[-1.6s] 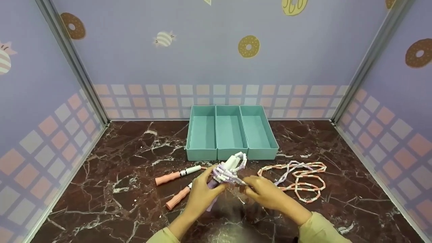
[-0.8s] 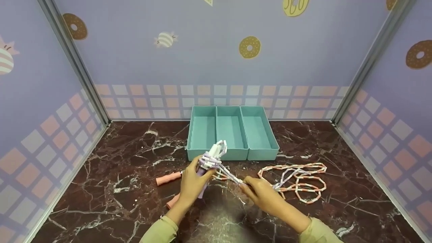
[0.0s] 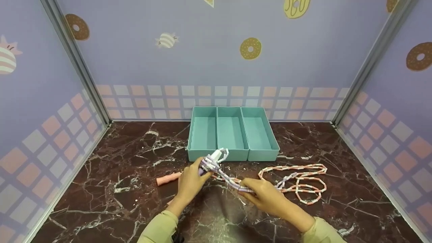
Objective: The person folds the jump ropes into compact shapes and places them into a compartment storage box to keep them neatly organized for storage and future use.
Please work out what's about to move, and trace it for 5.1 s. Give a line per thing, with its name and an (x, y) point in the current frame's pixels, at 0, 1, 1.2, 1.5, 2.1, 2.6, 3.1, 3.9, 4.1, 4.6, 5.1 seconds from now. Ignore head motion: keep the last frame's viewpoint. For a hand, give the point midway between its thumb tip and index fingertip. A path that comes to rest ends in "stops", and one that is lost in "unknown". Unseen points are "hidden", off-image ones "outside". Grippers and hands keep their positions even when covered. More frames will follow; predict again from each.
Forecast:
purple and white beaded jump rope: (211, 165) (236, 191) (239, 197) (241, 204) (238, 198) (237, 190) (234, 184) (227, 174) (224, 172) (217, 165) (221, 169)
left hand: (208, 162) (231, 187) (233, 194) (234, 203) (235, 194) (234, 182) (231, 180) (225, 171) (222, 170) (215, 164) (218, 166)
right hand: (237, 190) (240, 181) (240, 178) (243, 176) (242, 176) (242, 179) (243, 182) (238, 191) (238, 193) (240, 190) (238, 194)

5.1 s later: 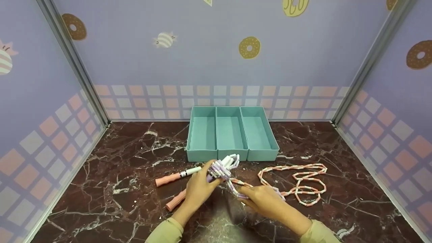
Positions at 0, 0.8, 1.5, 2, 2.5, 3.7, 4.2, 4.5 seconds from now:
purple and white beaded jump rope: (220, 170) (230, 181) (238, 198) (241, 203) (243, 200) (237, 190) (235, 184) (232, 180)
left hand: (217, 167) (224, 179) (233, 192) (235, 202) (237, 196) (235, 187) (232, 180) (228, 177)
right hand: (238, 195) (237, 198) (240, 186) (241, 184) (245, 181) unknown

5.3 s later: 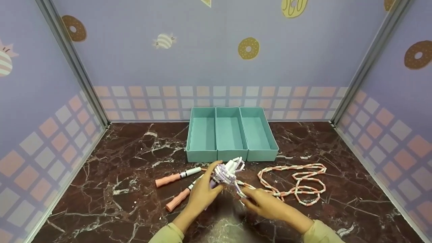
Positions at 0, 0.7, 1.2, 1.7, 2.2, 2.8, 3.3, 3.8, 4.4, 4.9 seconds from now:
purple and white beaded jump rope: (225, 174) (226, 174) (229, 181) (231, 190) (232, 196) (235, 199) (237, 201) (238, 203) (237, 197) (234, 196)
left hand: (220, 170) (219, 171) (223, 177) (228, 186) (231, 191) (232, 194) (233, 195) (235, 197) (233, 192) (232, 191)
right hand: (239, 196) (241, 188) (236, 196) (242, 188) (240, 187) (240, 185) (240, 185) (244, 184) (248, 183) (246, 188)

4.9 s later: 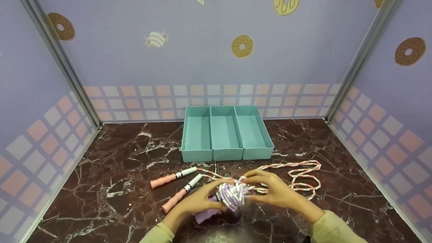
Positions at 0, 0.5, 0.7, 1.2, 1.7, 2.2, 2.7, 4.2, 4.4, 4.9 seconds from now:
purple and white beaded jump rope: (231, 195) (230, 193) (229, 193) (229, 192) (229, 192) (231, 198) (232, 198) (228, 178) (229, 177) (229, 175)
left hand: (228, 190) (228, 190) (227, 189) (227, 189) (227, 188) (228, 194) (228, 194) (223, 177) (223, 175) (223, 172)
right hand: (242, 187) (243, 183) (242, 183) (244, 179) (244, 183) (244, 185) (242, 185) (241, 169) (242, 172) (238, 180)

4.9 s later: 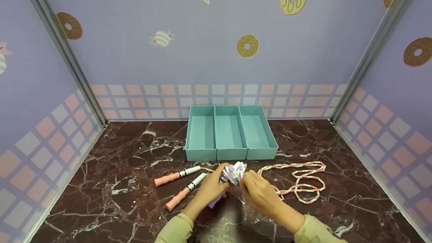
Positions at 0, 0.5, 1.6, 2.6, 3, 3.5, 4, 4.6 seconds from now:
purple and white beaded jump rope: (232, 174) (232, 172) (230, 178) (222, 161) (218, 146) (216, 128) (213, 115) (203, 111)
left hand: (227, 172) (226, 168) (226, 175) (221, 158) (217, 143) (215, 125) (211, 113) (199, 110)
right hand: (242, 179) (246, 162) (242, 158) (254, 139) (256, 140) (258, 146) stops

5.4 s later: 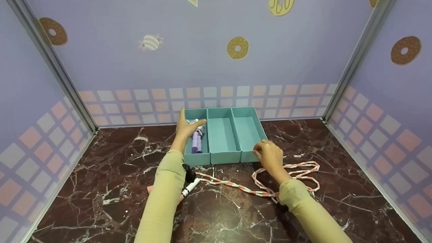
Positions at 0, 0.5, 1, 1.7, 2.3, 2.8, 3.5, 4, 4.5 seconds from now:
left hand: (192, 111) (192, 113) (193, 119) (190, 134) (185, 148) (181, 162) (177, 168) (177, 170) (177, 175)
right hand: (252, 148) (252, 148) (252, 148) (252, 148) (252, 150) (241, 149) (201, 167) (192, 177) (191, 184)

